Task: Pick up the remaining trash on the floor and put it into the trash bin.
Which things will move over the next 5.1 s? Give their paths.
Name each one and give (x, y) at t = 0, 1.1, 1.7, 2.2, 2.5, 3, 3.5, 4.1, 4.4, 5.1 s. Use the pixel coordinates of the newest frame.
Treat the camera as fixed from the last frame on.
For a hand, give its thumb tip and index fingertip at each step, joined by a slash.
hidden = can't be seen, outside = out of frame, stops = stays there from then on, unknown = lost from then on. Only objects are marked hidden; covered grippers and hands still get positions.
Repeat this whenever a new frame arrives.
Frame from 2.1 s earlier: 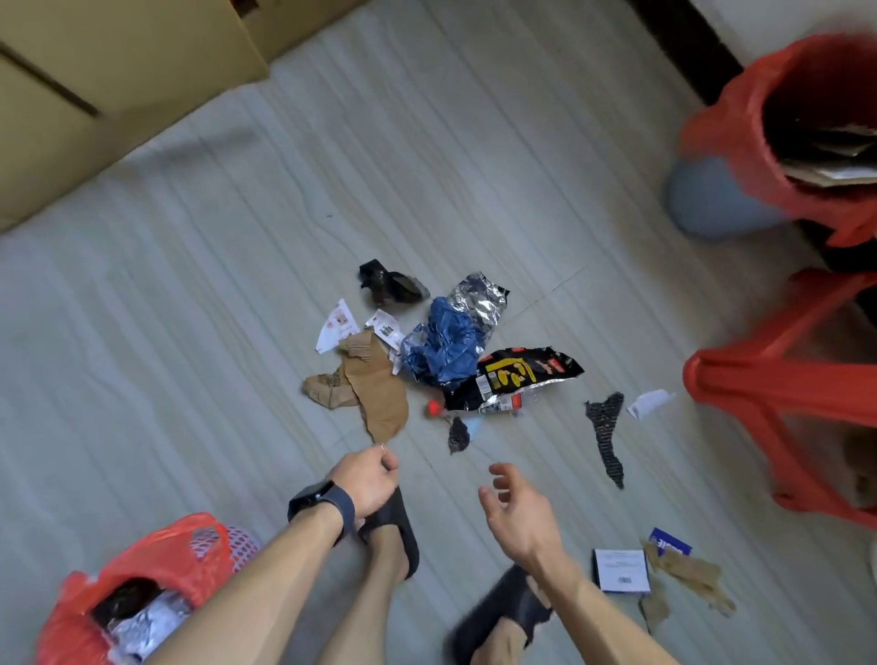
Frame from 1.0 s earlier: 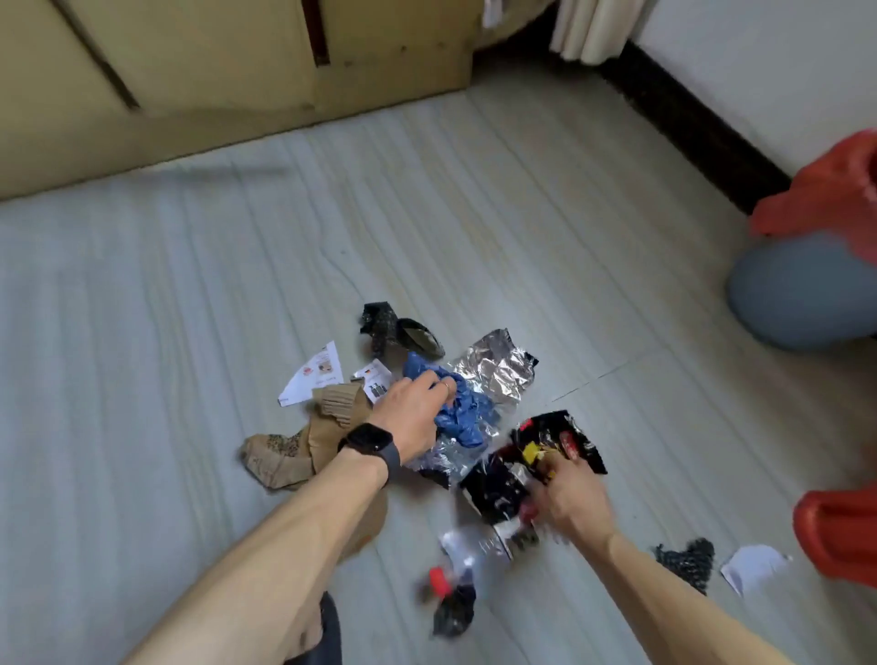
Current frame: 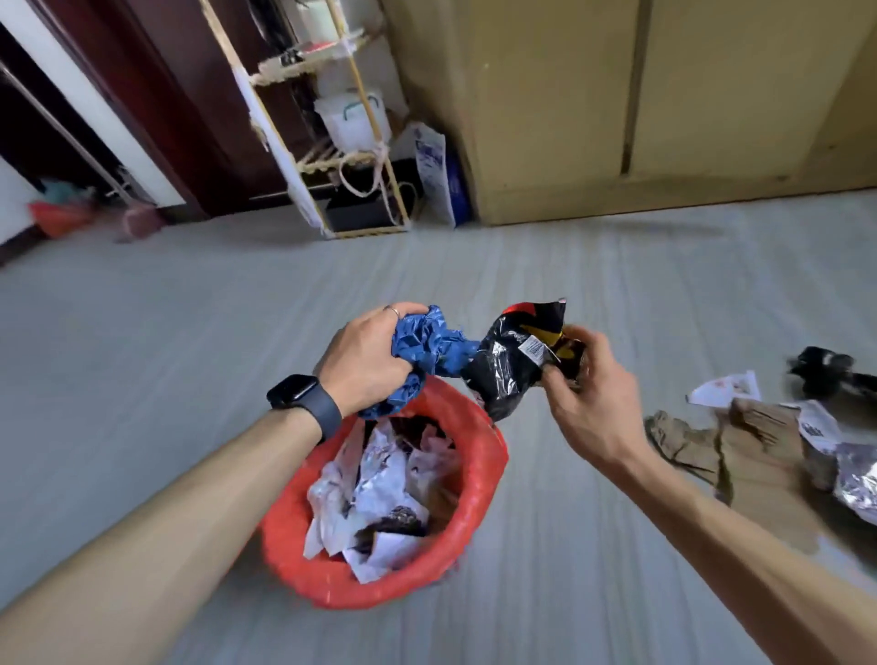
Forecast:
crumpled blue plastic bag: (425, 350) (347, 448) (369, 454) (340, 466) (319, 457) stops
black and yellow snack wrapper: (522, 355) (368, 460) (395, 463) (303, 489) (252, 532) stops
left hand: (397, 361)/(426, 307) (377, 540)/(390, 460) (398, 508)/(405, 472) (369, 473)/(385, 439) (542, 469)/(554, 439) outside/(763, 659) outside outside outside outside/(712, 658)
right hand: (548, 369)/(559, 332) (361, 574)/(391, 455) (405, 527)/(411, 472) (368, 486)/(381, 454) (550, 523)/(553, 490) outside outside outside outside outside

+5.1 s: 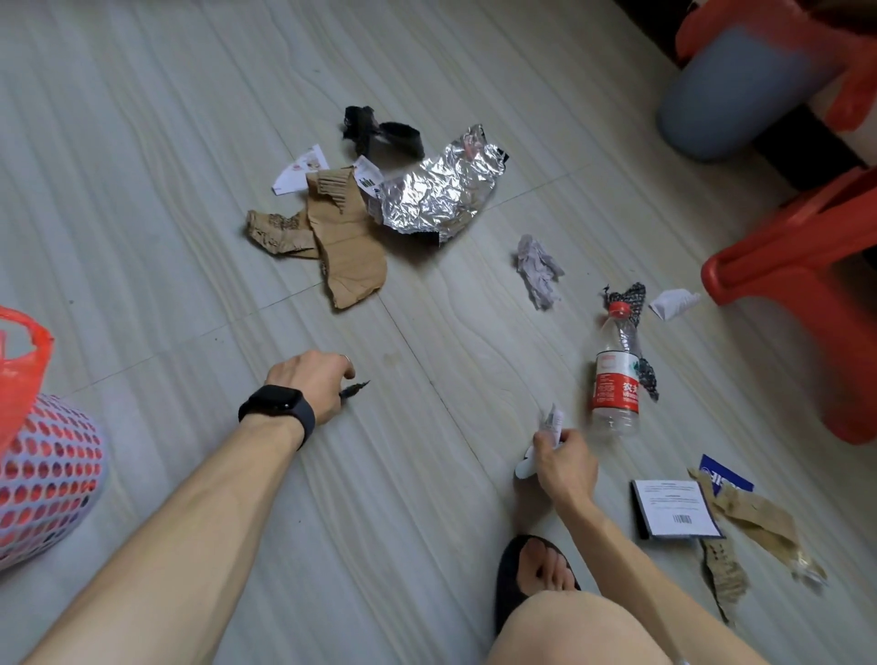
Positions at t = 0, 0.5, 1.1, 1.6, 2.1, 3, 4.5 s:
silver foil and black snack bag: (438, 188) (438, 188) (438, 188) (438, 188) (438, 188) (438, 188) (57, 77)
small black plastic scrap: (352, 391) (111, 258) hidden hidden hidden hidden hidden
white paper label: (543, 440) (200, 301) outside outside outside stops
crumpled grayish tissue: (539, 270) (539, 270) (539, 270) (539, 270) (539, 270) (539, 270) (237, 235)
left hand: (335, 387)/(350, 365) (70, 275)/(97, 252) outside outside outside (386, 292)/(387, 274) outside
right hand: (547, 431)/(546, 447) (186, 287)/(215, 296) outside outside outside (490, 311)/(496, 286) (242, 277)/(223, 262)

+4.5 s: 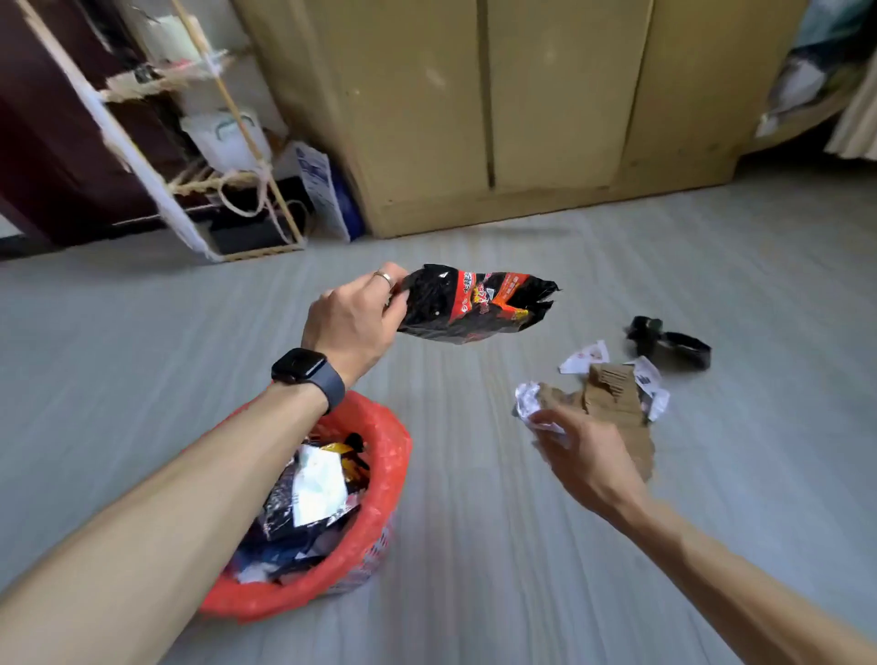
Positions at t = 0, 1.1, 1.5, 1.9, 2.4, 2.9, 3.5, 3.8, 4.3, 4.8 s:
silver foil and black snack bag: (473, 303) (399, 258) (542, 347) (546, 404) (413, 383) (306, 528) (323, 526) (314, 517) (279, 505) (279, 505)
crumpled grayish tissue: (534, 407) (313, 435) (313, 435) (313, 435) (313, 435) (313, 435) hidden hidden hidden hidden
left hand: (405, 291)/(401, 283) (409, 244)/(398, 244) (482, 365)/(453, 346) (533, 408)/(523, 383) (405, 366)/(398, 363) (306, 487)/(333, 469) (346, 523)/(347, 480) (339, 506)/(340, 471) (341, 406)/(343, 380) (567, 471)/(568, 438)
right hand: (541, 445)/(532, 431) (499, 276)/(495, 319) (589, 331)/(584, 319) (555, 384)/(545, 363) (451, 351)/(467, 359) (322, 445)/(343, 404) (345, 465)/(335, 400) (340, 460)/(333, 398) (380, 413)/(386, 381) (654, 513)/(668, 481)

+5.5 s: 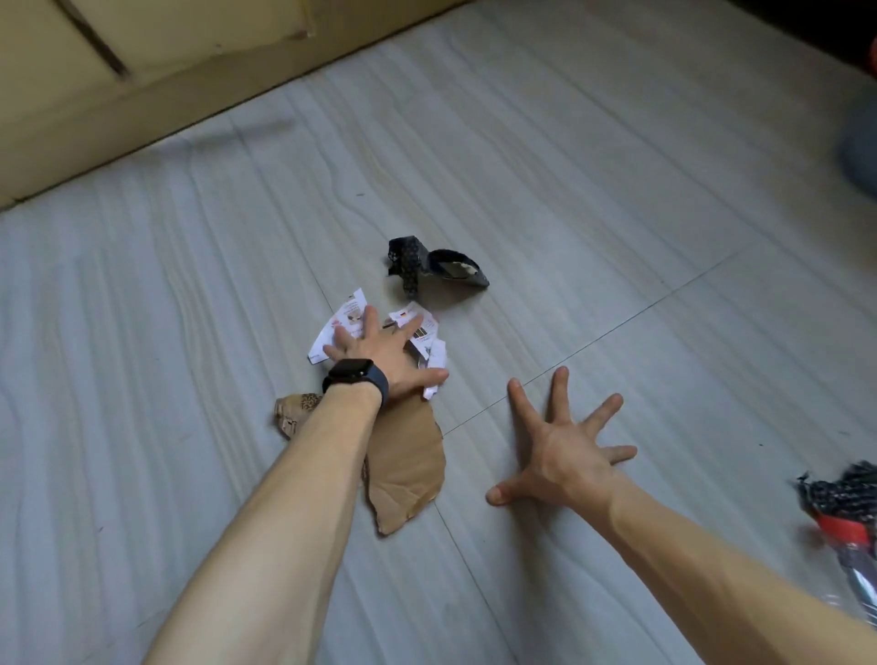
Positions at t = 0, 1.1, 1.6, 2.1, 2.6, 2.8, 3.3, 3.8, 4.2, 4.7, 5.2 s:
long brown cardboard piece: (403, 459) (348, 564) outside (219, 648) (205, 635) stops
triangular white paper scrap: (337, 325) (379, 417) (305, 464) (201, 530) (45, 630) (45, 630) (45, 630) (45, 630) (45, 630) (136, 525) (185, 511)
white paper scrap with black print: (422, 339) (431, 407) (468, 481) (27, 573) outside outside outside outside hidden hidden hidden
curled black plastic strip: (433, 266) (492, 368) (542, 474) (170, 533) hidden hidden outside outside outside stops
left hand: (447, 372)/(416, 312) (434, 448)/(425, 441) (469, 526)/(462, 510) outside/(3, 658) outside outside outside outside outside (147, 551)/(144, 501) (177, 518)/(194, 498)
right hand: (486, 500)/(515, 378) (527, 434)/(504, 410) (577, 546)/(551, 533) (259, 543)/(220, 555) unknown

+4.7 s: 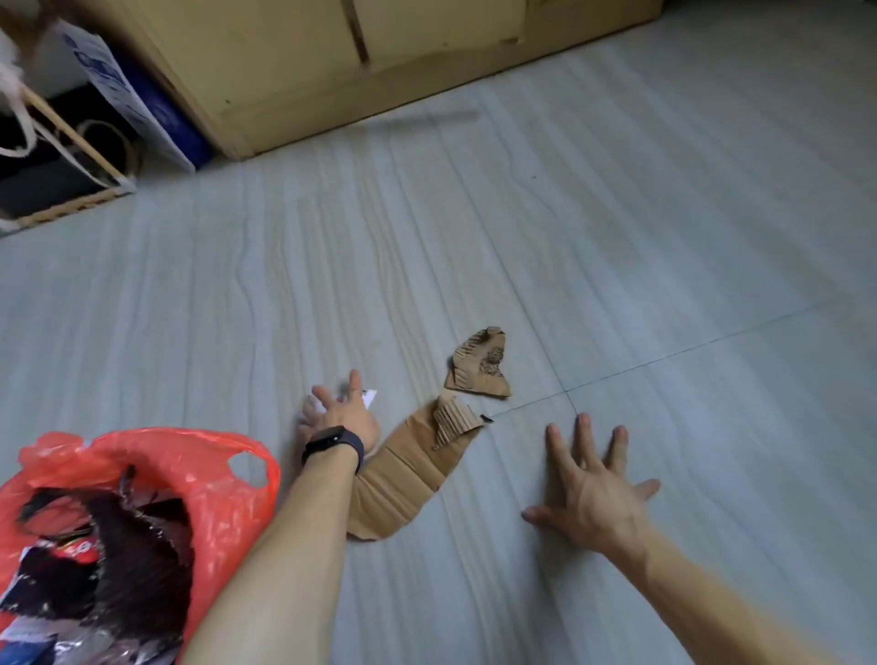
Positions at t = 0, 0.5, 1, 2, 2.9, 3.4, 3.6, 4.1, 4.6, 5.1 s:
triangular white paper scrap: (349, 400) (418, 383) (110, 511) hidden hidden hidden hidden hidden hidden hidden
white barcode card with black edge: hidden hidden hidden outside outside outside outside outside outside (407, 553)
blue card with brown tape: hidden hidden hidden outside outside outside outside outside outside (599, 482)
left hand: (361, 418)/(357, 384) (418, 383)/(422, 377) (70, 558)/(110, 521) (782, 657)/(788, 582) outside outside outside outside (823, 644)/(798, 620) (378, 479)/(375, 469)
right hand: (522, 509)/(553, 423) (539, 517)/(568, 428) (236, 538)/(262, 440) outside outside outside outside outside outside (610, 491)/(636, 475)

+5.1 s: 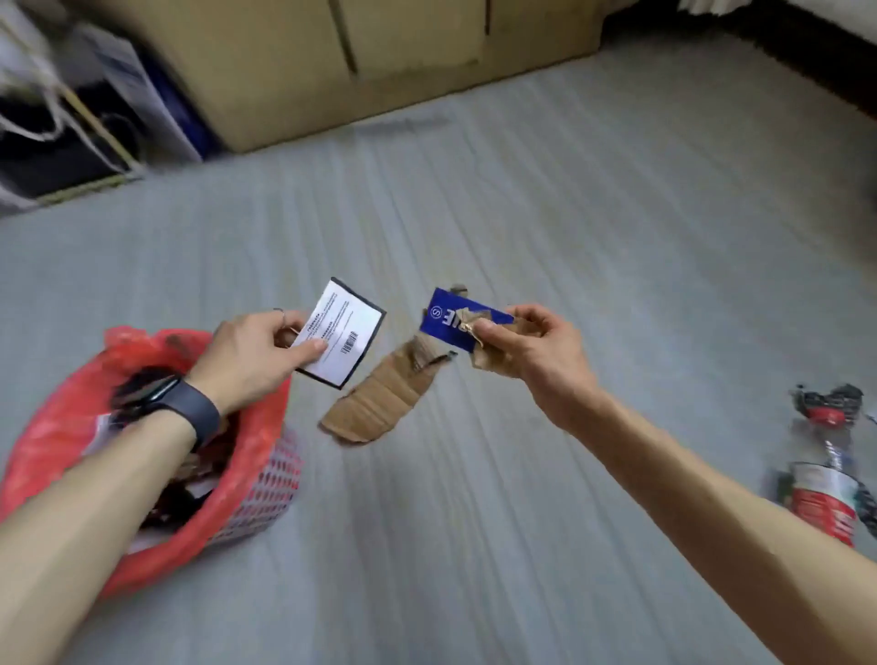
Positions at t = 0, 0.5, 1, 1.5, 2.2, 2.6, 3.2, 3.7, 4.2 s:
white barcode card with black edge: (337, 333) outside hidden hidden hidden hidden hidden (56, 504) hidden
blue card with brown tape: (469, 326) outside (71, 471) hidden hidden hidden hidden (99, 476) (99, 476)
folded white paper scrap: (850, 388) (850, 388) (850, 388) (850, 388) (850, 388) (782, 417) (676, 368) (435, 303) (128, 371)
black bubble wrap strip: (833, 402) (833, 402) (833, 402) (833, 402) (833, 402) (773, 394) (749, 377) (455, 322) (135, 371)
left hand: (325, 342)/(323, 337) outside (98, 462)/(67, 429) (437, 353)/(434, 307) (650, 450)/(644, 407) (644, 462)/(647, 406) (666, 392)/(640, 370) (426, 324)/(413, 318) (75, 385)/(28, 373)
right hand: (474, 329)/(493, 323) outside/(26, 387) (135, 432)/(133, 428) (566, 436)/(559, 425) (825, 419)/outside (777, 425)/(777, 417) (745, 370)/(744, 367) (455, 334)/(461, 330) (183, 349)/(174, 353)

